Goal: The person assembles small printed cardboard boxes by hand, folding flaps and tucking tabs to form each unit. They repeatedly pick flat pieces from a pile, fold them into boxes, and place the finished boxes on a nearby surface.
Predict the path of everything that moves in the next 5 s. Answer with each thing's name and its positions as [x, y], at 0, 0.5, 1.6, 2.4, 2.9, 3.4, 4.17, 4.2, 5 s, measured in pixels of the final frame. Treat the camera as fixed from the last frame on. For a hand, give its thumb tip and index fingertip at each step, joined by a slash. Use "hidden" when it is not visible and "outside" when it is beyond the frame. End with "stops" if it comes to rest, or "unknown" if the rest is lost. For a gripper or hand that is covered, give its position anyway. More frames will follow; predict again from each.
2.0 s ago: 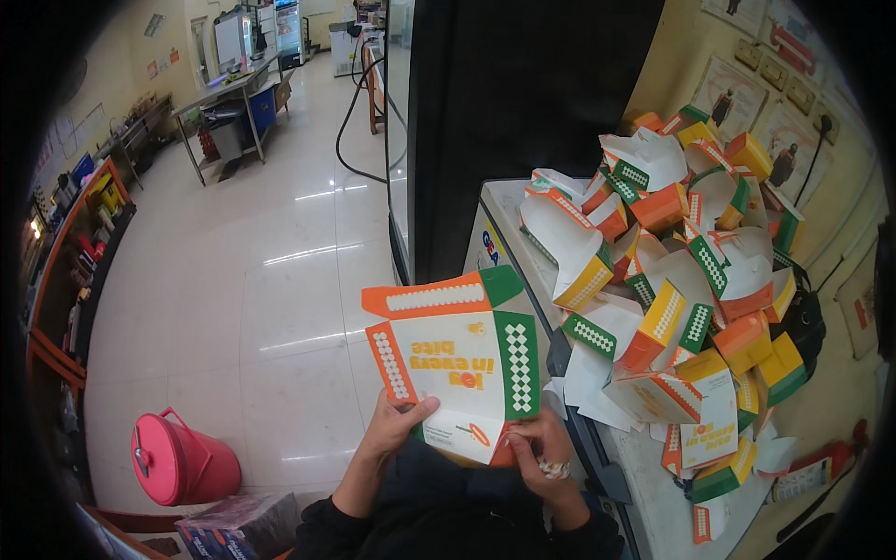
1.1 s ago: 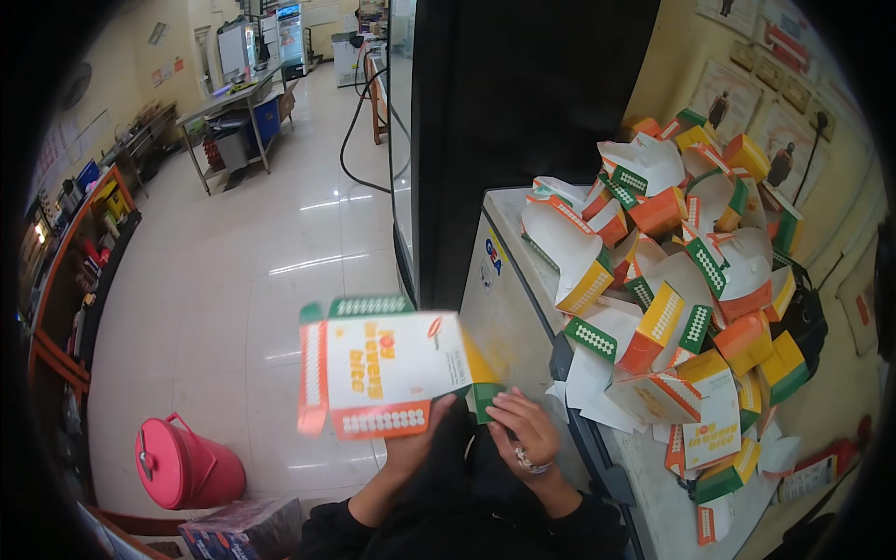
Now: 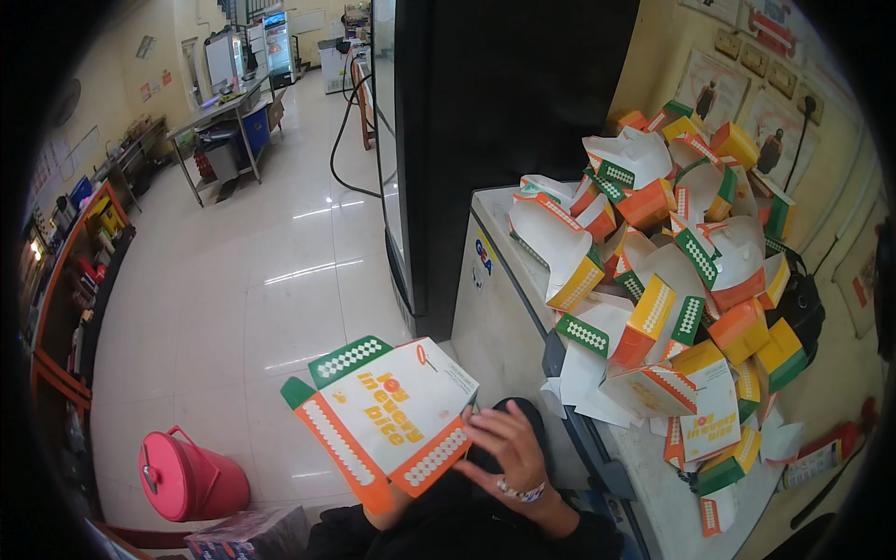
printed cardboard food box: [389, 417] [446, 406] [425, 396] [479, 410] [478, 405] [474, 404] [476, 420] [475, 424] [740, 212]
left hand: [474, 446]/[469, 430] [435, 444]/[431, 417] [464, 431]/[460, 422] [422, 395]/[429, 376] [452, 421]/[454, 419] [454, 425]/[449, 427] [468, 456]/[462, 455] [467, 457]/[463, 456] [465, 409]/[441, 363]
right hand: [465, 462]/[466, 431] [474, 439]/[476, 433] [472, 453]/[482, 413] [468, 455]/[464, 436] [493, 413]/[496, 402] [472, 443]/[479, 441] [474, 464]/[476, 452] [473, 465]/[475, 452] [754, 284]/[776, 251]

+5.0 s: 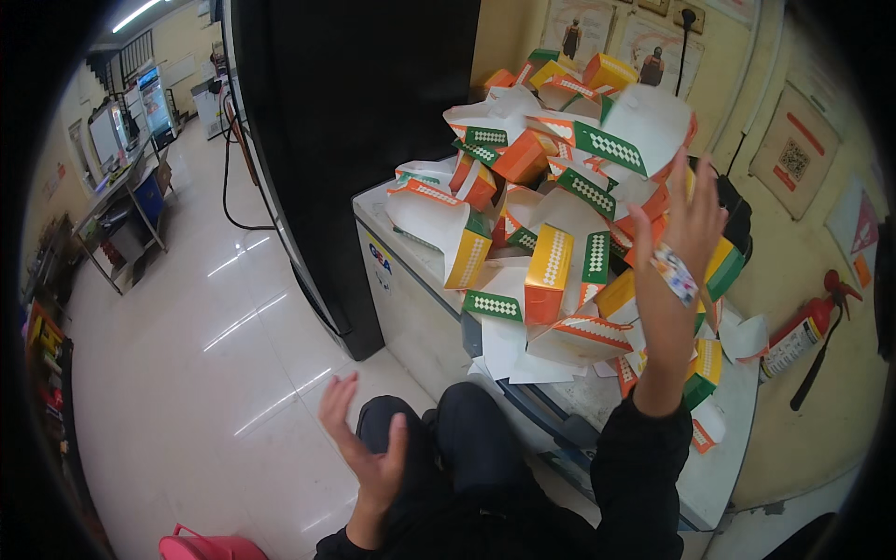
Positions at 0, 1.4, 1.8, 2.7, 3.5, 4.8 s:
printed cardboard food box: [623, 136] [612, 178] stops
printed cardboard food box: [532, 358] [670, 260] [701, 267] [393, 493] [408, 521] [363, 405]
printed cardboard food box: [442, 235] [422, 253] [439, 242] [440, 250] stops
left hand: [394, 418]/[350, 383] [444, 288]/[400, 253] [457, 275]/[416, 236] [306, 499]/[255, 434] [427, 524]/[414, 527] [378, 405]/[377, 400]
right hand: [652, 203]/[667, 163] [758, 278]/[764, 267] [801, 295]/[800, 287] [409, 505]/[388, 515] [436, 523]/[432, 509] [409, 405]/[413, 394]

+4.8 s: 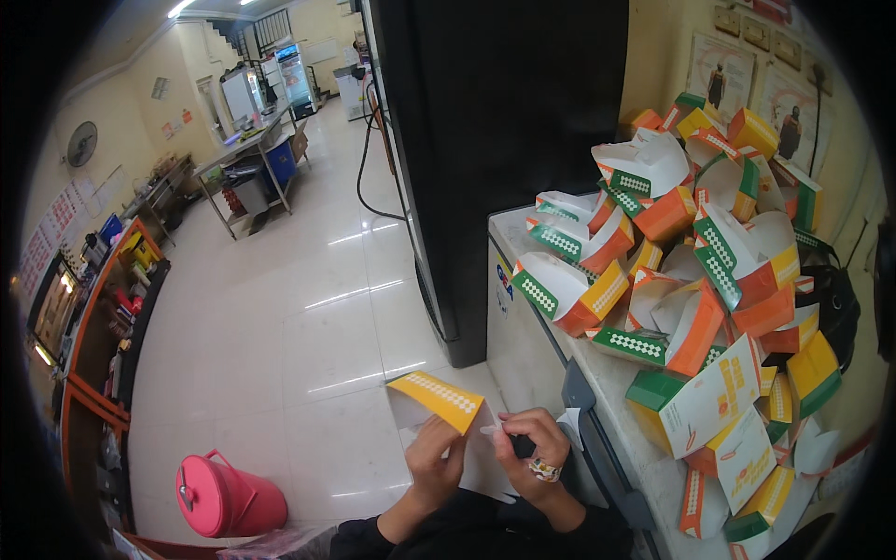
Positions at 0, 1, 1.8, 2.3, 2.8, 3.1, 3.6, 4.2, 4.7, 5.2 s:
printed cardboard food box: [448, 424] [487, 366] [547, 390] [498, 391] [499, 406] [495, 408] [486, 404] [402, 473] [403, 441] [481, 457]
left hand: [462, 428]/[463, 424] [470, 439]/[487, 428] [457, 401]/[474, 373] [473, 419]/[468, 391] [475, 442]/[462, 393] [473, 445]/[458, 397] [466, 447]/[465, 424] [452, 456]/[438, 445] [459, 459]/[445, 443] [505, 473]/[492, 440]
right hand: [492, 438]/[499, 429] [499, 430]/[491, 401] [551, 468]/[542, 450] [547, 458]/[558, 449] [540, 474]/[553, 472] [528, 480]/[542, 472] [542, 440]/[565, 429] [490, 459]/[496, 449] [473, 466]/[472, 441] [497, 462]/[495, 450]

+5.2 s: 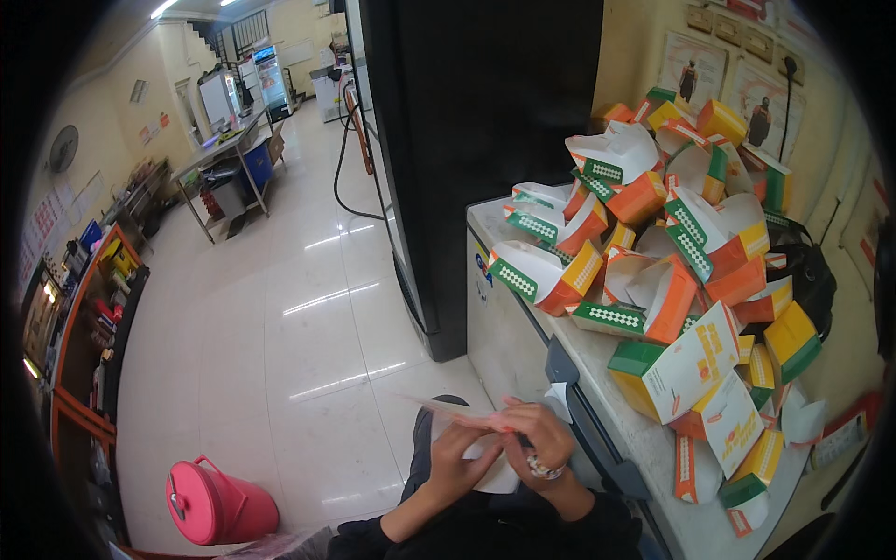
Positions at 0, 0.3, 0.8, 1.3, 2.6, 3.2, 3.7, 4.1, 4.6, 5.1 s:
printed cardboard food box: [473, 431] [470, 388] [458, 431] [437, 424] [463, 393] [486, 404] [485, 435] [475, 409] [487, 427] [479, 432]
left hand: [497, 449]/[482, 417] [426, 419]/[436, 395] [482, 444]/[472, 443] [473, 445]/[465, 444] [469, 435]/[464, 423] [451, 420]/[453, 400] [450, 419]/[448, 418] [462, 437]/[451, 445] [470, 463]/[466, 465] [397, 462]/[398, 431]
right hand: [491, 432]/[488, 419] [486, 447]/[477, 435] [500, 441]/[509, 434] [489, 449]/[497, 439] [484, 441]/[503, 396] [465, 452]/[460, 432] [487, 449]/[490, 441] [477, 454]/[480, 452] [479, 472]/[481, 461] [461, 471]/[454, 449]

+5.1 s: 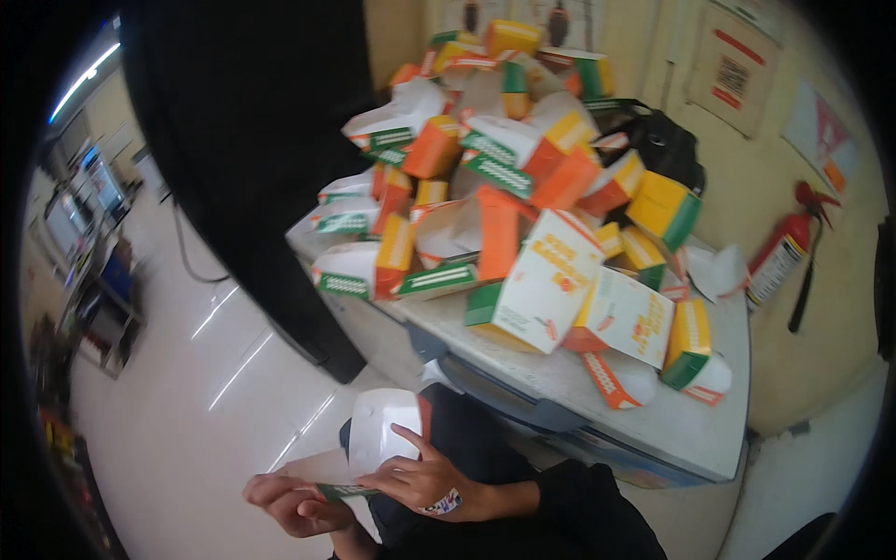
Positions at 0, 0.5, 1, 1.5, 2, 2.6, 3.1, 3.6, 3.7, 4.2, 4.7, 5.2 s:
printed cardboard food box: [364, 451] [453, 488] [368, 428] [433, 388] [455, 374] [607, 242] stops
printed cardboard food box: [715, 270] [715, 270] [715, 270] [715, 270] [721, 272] [798, 266] [787, 394] [558, 469] [516, 473] [491, 441] [463, 473] [539, 511]
left hand: [305, 513]/[296, 484] [405, 482]/[404, 444] [344, 443]/[364, 417] [406, 403]/[429, 384] [439, 409]/[451, 384] [602, 250]/[622, 263] [670, 462]/[679, 363] [470, 443]/[453, 456] [463, 457]/[448, 474] [525, 499]/[506, 500] outside/[339, 538] [500, 500]/[498, 469]
right hand: [380, 489]/[359, 474] [474, 466]/[463, 458] [679, 400]/[712, 389] [664, 402]/[693, 380] [706, 299]/[711, 281] [810, 292]/[814, 288] [733, 471]/[732, 463] [547, 514]/[535, 537] [525, 514]/[517, 537] [520, 498]/[524, 506] [427, 511]/[408, 493] [554, 493]/[557, 474]

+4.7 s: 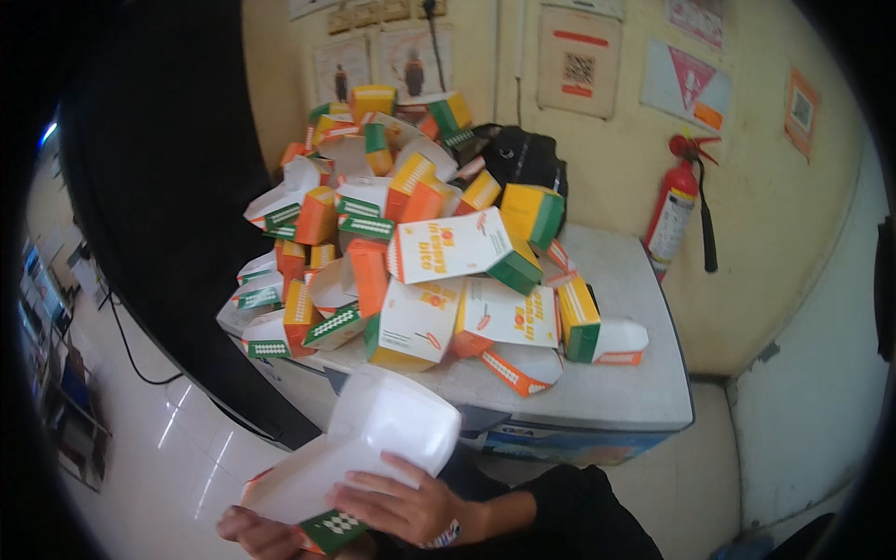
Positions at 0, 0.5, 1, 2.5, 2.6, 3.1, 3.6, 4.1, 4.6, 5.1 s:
printed cardboard food box: [361, 455] [466, 494] [510, 417] [622, 358] [622, 358] [609, 372] [617, 377] [612, 375] [624, 371] [638, 398]
printed cardboard food box: [595, 328] [595, 328] [606, 321] [608, 441] [613, 447] [683, 378] [665, 351] [632, 337] [636, 319] [662, 333]
left hand: [312, 556]/[280, 527] [440, 499]/[431, 473] [502, 437]/[511, 424] [582, 455]/[592, 426] [586, 455]/[598, 417] [604, 411]/[614, 379] [619, 397]/[618, 363] [617, 401]/[605, 366] [618, 397]/[603, 352] [599, 381]/[596, 351]
right hand: [365, 513]/[341, 496] [478, 477]/[468, 456] [618, 343]/[631, 324] [614, 463]/[622, 428] [619, 461]/[625, 432] [695, 394]/[698, 387] [680, 358]/[677, 353] [650, 325]/[653, 310] [623, 332]/[630, 301] [640, 373]/[643, 342]

